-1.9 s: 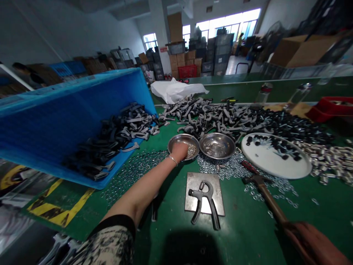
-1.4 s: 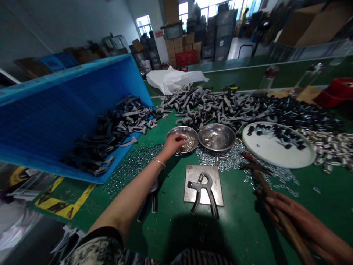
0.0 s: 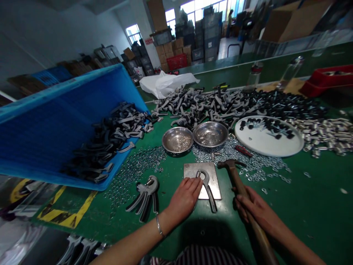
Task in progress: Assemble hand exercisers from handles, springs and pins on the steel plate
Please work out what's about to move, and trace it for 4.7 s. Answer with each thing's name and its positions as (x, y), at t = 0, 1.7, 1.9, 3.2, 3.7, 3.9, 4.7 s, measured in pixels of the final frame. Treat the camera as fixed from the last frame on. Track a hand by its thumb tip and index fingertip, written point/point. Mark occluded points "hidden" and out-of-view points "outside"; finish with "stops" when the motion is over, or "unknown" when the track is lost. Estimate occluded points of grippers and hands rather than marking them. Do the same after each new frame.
wooden-handled claw hammer: (244, 197) (221, 183) (221, 182) (214, 175) (197, 174) (206, 196) (233, 208)
assembled grey and black hand exerciser: (206, 185) (201, 185) (201, 185) (201, 185) (202, 186) (202, 184) (137, 196)
left hand: (198, 193)/(205, 182) (180, 141)/(181, 143) (192, 154)/(192, 155) (194, 176)/(193, 172) (194, 184)/(190, 181) (195, 185)/(191, 181) (147, 172)/(146, 171)
right hand: (237, 194)/(233, 187) (235, 195)/(233, 194) unknown

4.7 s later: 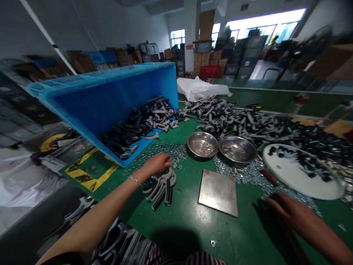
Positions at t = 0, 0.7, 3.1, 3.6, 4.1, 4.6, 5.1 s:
grey and black T-shaped handle: hidden hidden hidden (216, 190) (217, 216) (192, 201) (212, 194)
steel coil spring: hidden hidden (231, 194) (236, 194) (220, 197) (187, 184) (207, 184)
left hand: (171, 165)/(169, 164) (179, 167)/(180, 166) unknown
right hand: (261, 197)/(262, 200) (250, 169)/(251, 170) (229, 195)/(228, 192) (234, 196)/(235, 193) (218, 192)/(213, 192) (196, 168)/(196, 170) (220, 193)/(215, 195)

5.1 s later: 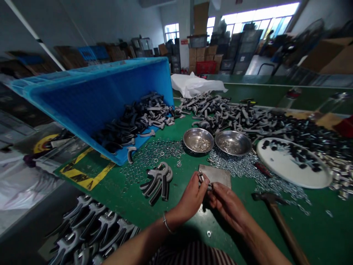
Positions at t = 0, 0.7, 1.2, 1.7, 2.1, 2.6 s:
grey and black T-shaped handle: (205, 187) (213, 186) (217, 180) (210, 182) (211, 187) (213, 192)
steel coil spring: (201, 178) (207, 175) (211, 171) (203, 169) (203, 174) (208, 180)
black-knobbed adjusting screw: hidden hidden hidden (222, 182) (223, 191) (218, 195)
left hand: (207, 180)/(208, 181) (214, 177)/(215, 181) (219, 171)/(220, 179) (209, 169)/(213, 174) (211, 176)/(213, 180) (214, 185)/(214, 186)
right hand: (213, 185)/(209, 188) (227, 192)/(221, 180) (268, 144)/(270, 143) (224, 188)/(222, 181) (222, 195)/(220, 191) (220, 190)/(217, 219)

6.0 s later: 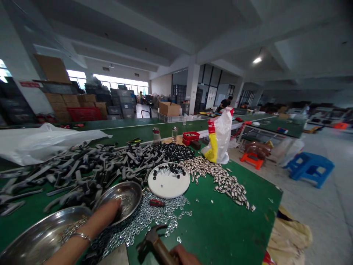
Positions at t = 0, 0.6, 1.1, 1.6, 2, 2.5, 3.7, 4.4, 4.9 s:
wooden-handled claw hammer: (164, 255) outside outside outside (151, 262) (131, 264) outside stops
steel coil spring: hidden outside outside outside outside outside hidden (142, 255) outside
left hand: (118, 207)/(121, 208) (119, 215)/(116, 209) (121, 207)/(120, 202) outside outside outside (72, 196)/(79, 189) outside outside
right hand: outside/(169, 263) outside/(148, 262) outside/(149, 260) (145, 261)/outside outside outside outside outside outside

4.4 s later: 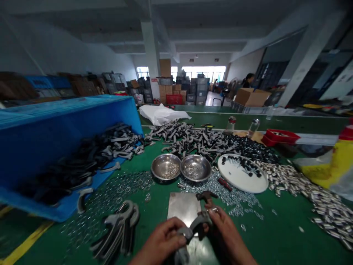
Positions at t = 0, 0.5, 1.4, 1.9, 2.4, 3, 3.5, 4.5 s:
wooden-handled claw hammer: (211, 206) (211, 206) (211, 206) (211, 206) (211, 206) (211, 206) (211, 206) (221, 216)
grey and black T-shaped handle: (203, 220) (187, 252) (183, 230) (182, 220) (182, 220) (182, 220) (182, 218) (186, 217)
grey and black hooked handle: (184, 237) (171, 243) (188, 250) (181, 204) (181, 204) (181, 204) (181, 203) (187, 201)
steel coil spring: (213, 211) (189, 224) (190, 214) (191, 209) (191, 209) (191, 209) hidden hidden
left hand: (185, 230)/(182, 230) (174, 225)/(177, 233) (185, 263)/(190, 251) (191, 190)/(186, 189) unknown
right hand: (210, 211)/(205, 211) (184, 234)/(184, 236) (182, 261)/(176, 253) (200, 172)/(199, 173) (193, 166)/(192, 167) (196, 194)/(199, 200) (196, 205)/(195, 206) (208, 215)/(211, 220)

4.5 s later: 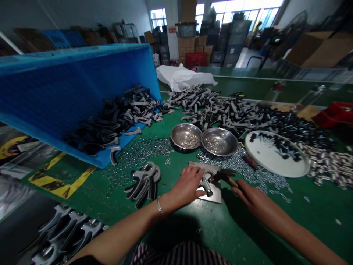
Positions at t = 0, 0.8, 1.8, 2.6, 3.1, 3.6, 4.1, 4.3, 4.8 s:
wooden-handled claw hammer: (242, 191) (255, 204) stops
grey and black T-shaped handle: (205, 184) (202, 179) (201, 180) (198, 180) (197, 181) (197, 182) (196, 182) (199, 186) (197, 191)
grey and black hooked handle: (207, 171) (214, 183) (211, 187) (208, 185) (209, 178) (209, 178) (209, 178) (209, 187) (209, 192)
steel coil spring: hidden (208, 170) (205, 173) (202, 172) stops
black-knobbed adjusting screw: (210, 194) hidden hidden hidden hidden hidden (189, 177) hidden hidden
red-handled screwdriver: hidden (252, 160) (224, 166) (258, 155) (252, 165) stops
left hand: (207, 188)/(206, 170) (199, 175)/(197, 162) (202, 186)/(202, 176) (203, 186)/(200, 173) (185, 142)/(187, 144) (188, 141)/(187, 142) (189, 166)/(189, 165) (201, 178)/(200, 179) (201, 185)/(205, 178)
right hand: (232, 189)/(234, 193) (254, 166)/(257, 167) (215, 166)/(219, 168) (248, 153)/(254, 161) (193, 140)/(195, 138) (193, 141)/(195, 140) (205, 151)/(205, 153) (210, 176)/(210, 179) (206, 182)/(204, 181)

